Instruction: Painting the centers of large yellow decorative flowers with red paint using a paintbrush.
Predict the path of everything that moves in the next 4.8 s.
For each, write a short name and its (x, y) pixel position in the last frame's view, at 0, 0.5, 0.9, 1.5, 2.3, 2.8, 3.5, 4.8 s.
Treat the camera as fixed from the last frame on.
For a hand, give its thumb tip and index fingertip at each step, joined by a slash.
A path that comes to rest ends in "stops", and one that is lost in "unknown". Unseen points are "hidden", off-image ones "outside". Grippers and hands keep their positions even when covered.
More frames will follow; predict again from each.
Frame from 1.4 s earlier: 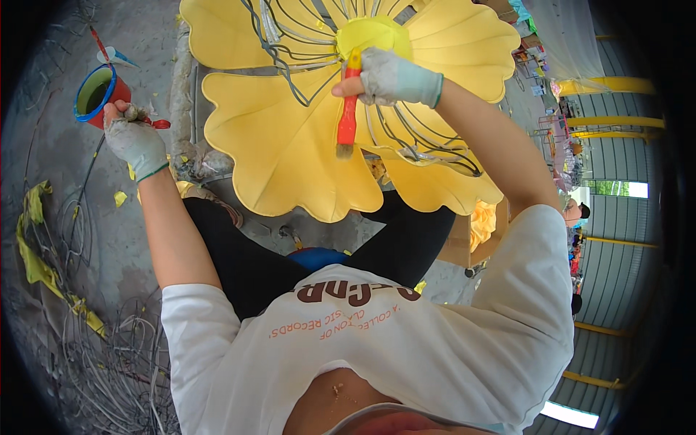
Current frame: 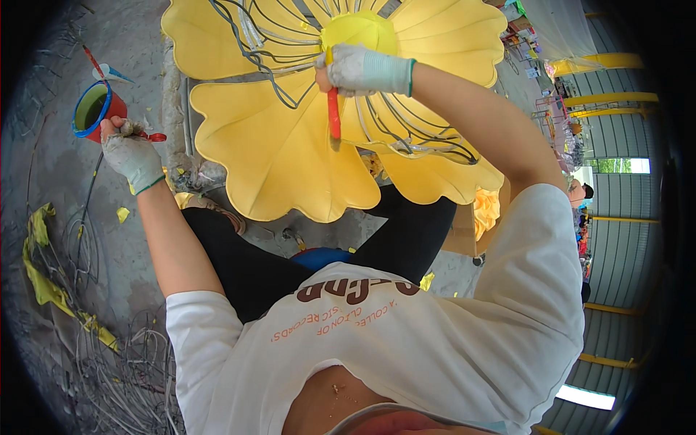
red paintbrush with yellow handle tip: (333, 100) (375, 74) (363, 73) (402, 89) (450, 132) (386, 111) (397, 71) (421, 100)
red paint cup with blue rim and wire hook: (100, 112) (100, 113) (103, 108) (102, 111) (110, 135) (115, 139) (113, 143) (108, 144)
left hand: (106, 123)/(118, 125) (106, 125)/(118, 126) (109, 119)/(120, 125) (108, 122)/(118, 126) (117, 146)/(130, 152) (120, 152)/(134, 158) (120, 149)/(134, 153) (119, 155)/(133, 161)
right hand: (329, 74)/(330, 82) (376, 66)/(379, 71) (369, 67)/(367, 65) (393, 74)/(397, 76) (459, 119)/(464, 118) (380, 89)/(398, 85) (395, 57)/(397, 65) (426, 78)/(432, 75)

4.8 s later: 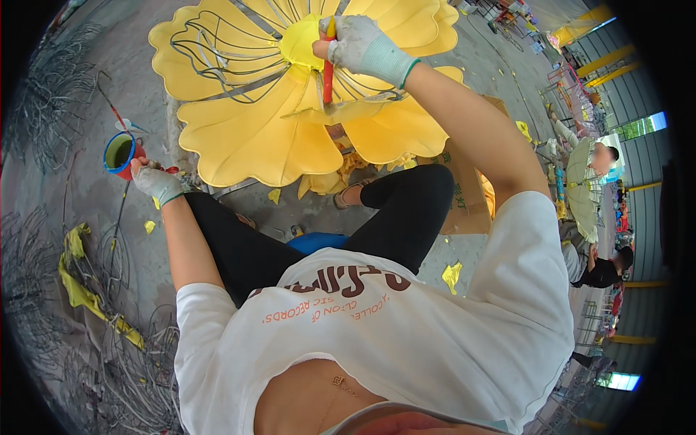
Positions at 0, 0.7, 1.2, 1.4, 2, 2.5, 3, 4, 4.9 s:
red paintbrush with yellow handle tip: (328, 65) (366, 128) (290, 199) (302, 196) (348, 188) (361, 153) (385, 26) (337, 68) (346, 75)
red paint cup with blue rim and wire hook: (124, 156) (169, 205) (267, 195) (275, 191) (299, 182) (300, 167) (149, 138) (128, 166) (130, 162)
left hand: (133, 163)/(143, 167) (183, 239)/(203, 252) (282, 228)/(296, 243) (296, 225)/(306, 239) (312, 219)/(318, 235) (303, 207)/(318, 227) (151, 179)/(172, 199) (135, 180)/(145, 182) (140, 173)/(149, 177)
right hand: (320, 45)/(334, 43) (417, 100)/(417, 98) (300, 196)/(300, 189) (312, 189)/(317, 186) (366, 203)/(362, 190) (412, 146)/(398, 152) (412, 4)/(406, 22) (339, 56)/(344, 61) (345, 45)/(354, 60)

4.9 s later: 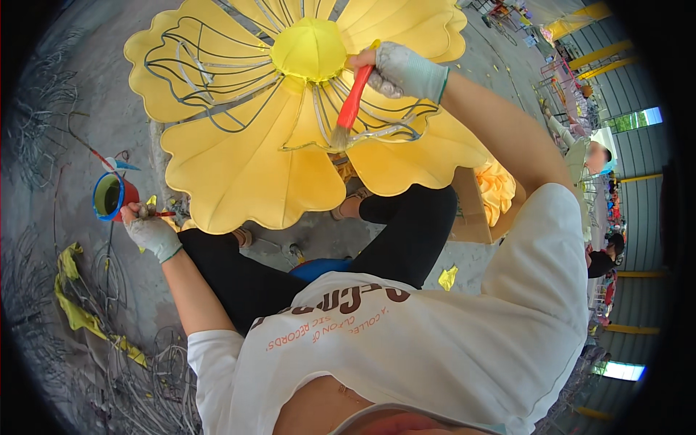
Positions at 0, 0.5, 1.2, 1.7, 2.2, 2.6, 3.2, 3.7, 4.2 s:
red paintbrush with yellow handle tip: (355, 98) (352, 125) (319, 139) (316, 129) (400, 74) (396, 100) (461, 97) (426, 85) (357, 72)
right hand: (354, 61)/(364, 80) (341, 102)/(357, 103) (309, 118)/(326, 119) (311, 101)/(331, 106) (400, 49)/(410, 64) (403, 65)/(411, 65) (470, 76)/(472, 77) (441, 52)/(448, 63) (360, 64)/(366, 70)

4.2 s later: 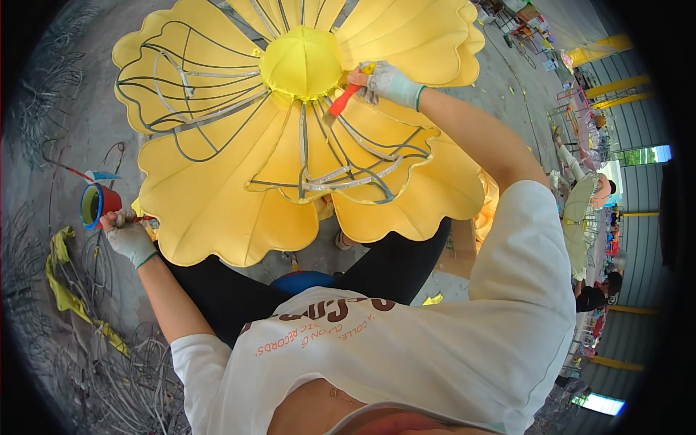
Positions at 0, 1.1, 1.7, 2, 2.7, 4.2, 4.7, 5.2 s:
red paintbrush with yellow handle tip: (348, 92) (425, 114) (376, 125) (345, 96) (455, 104) (468, 224) (454, 164) (403, 135)
red paint cup with blue rim and wire hook: (100, 206) (104, 197) (104, 196) (104, 197) (104, 195) stops
left hand: (104, 215)/(114, 221) (107, 205)/(117, 212) (106, 208)/(117, 213) (106, 208)/(117, 214) (108, 204)/(119, 210) stops
right hand: (352, 84)/(358, 91) (431, 79)/(432, 99) (374, 96)/(382, 107) (348, 79)/(353, 89) (484, 57)/(477, 78) (482, 228)/(478, 212) (474, 163)/(456, 149) (410, 116)/(420, 121)

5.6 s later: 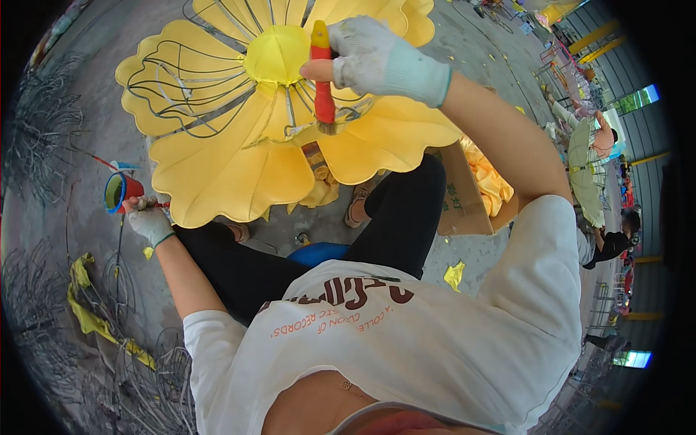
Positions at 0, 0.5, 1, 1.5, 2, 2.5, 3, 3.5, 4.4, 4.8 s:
red paintbrush with yellow handle tip: (323, 78) (296, 66) (284, 95) (325, 79) (388, 58) (418, 61) (412, 139) (253, 185) (313, 137) (416, 64)
red paint cup with blue rim and wire hook: (123, 192) (125, 191) (122, 193) (123, 193) (123, 191) (102, 230) (143, 226) (236, 184) (249, 172) (137, 186)
left hand: (126, 200)/(135, 204) (127, 199)/(137, 204) (127, 199)/(135, 204) (125, 200)/(135, 204) (125, 200)/(134, 204) (102, 245)/(117, 249) (151, 261)/(171, 278) (253, 226)/(272, 242) (257, 210)/(281, 227) (143, 223)/(161, 234)
right hand: (306, 63)/(334, 57) (281, 71)/(309, 67) (277, 91)/(294, 77) (311, 72)/(329, 64) (374, 39)/(392, 40) (423, 46)/(422, 56) (459, 110)/(440, 97) (278, 192)/(255, 170) (358, 123)/(347, 124) (463, 59)/(445, 54)

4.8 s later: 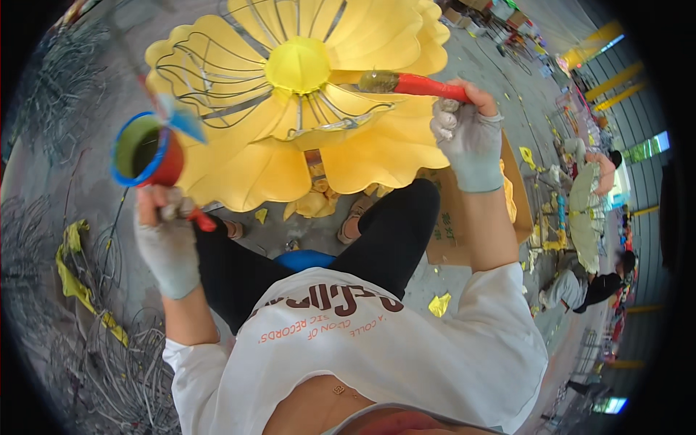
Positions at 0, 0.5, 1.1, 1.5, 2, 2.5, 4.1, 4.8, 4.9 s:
red paintbrush with yellow handle tip: (424, 87) (439, 123) (428, 151) (435, 155) (383, 180) (332, 179) (442, 128) (433, 139) (445, 122)
red paint cup with blue rim and wire hook: (148, 153) (114, 189) (123, 181) (123, 182) (123, 184) (124, 184) (122, 200) (128, 218) (128, 218)
left hand: (145, 190)/(160, 203) (111, 184)/(122, 185) (117, 177)/(128, 179) (118, 182)/(128, 184) (118, 189)/(128, 190) (119, 196)/(128, 196) (121, 206)/(129, 210) (123, 224)/(132, 227) (125, 222)/(134, 225)
right hand: (469, 87)/(452, 80) (447, 120)/(447, 116) (436, 171)/(438, 159) (441, 169)/(446, 158) (363, 199)/(366, 188) (341, 199)/(338, 187) (442, 139)/(446, 133) (445, 136)/(446, 130) (449, 131)/(449, 126)

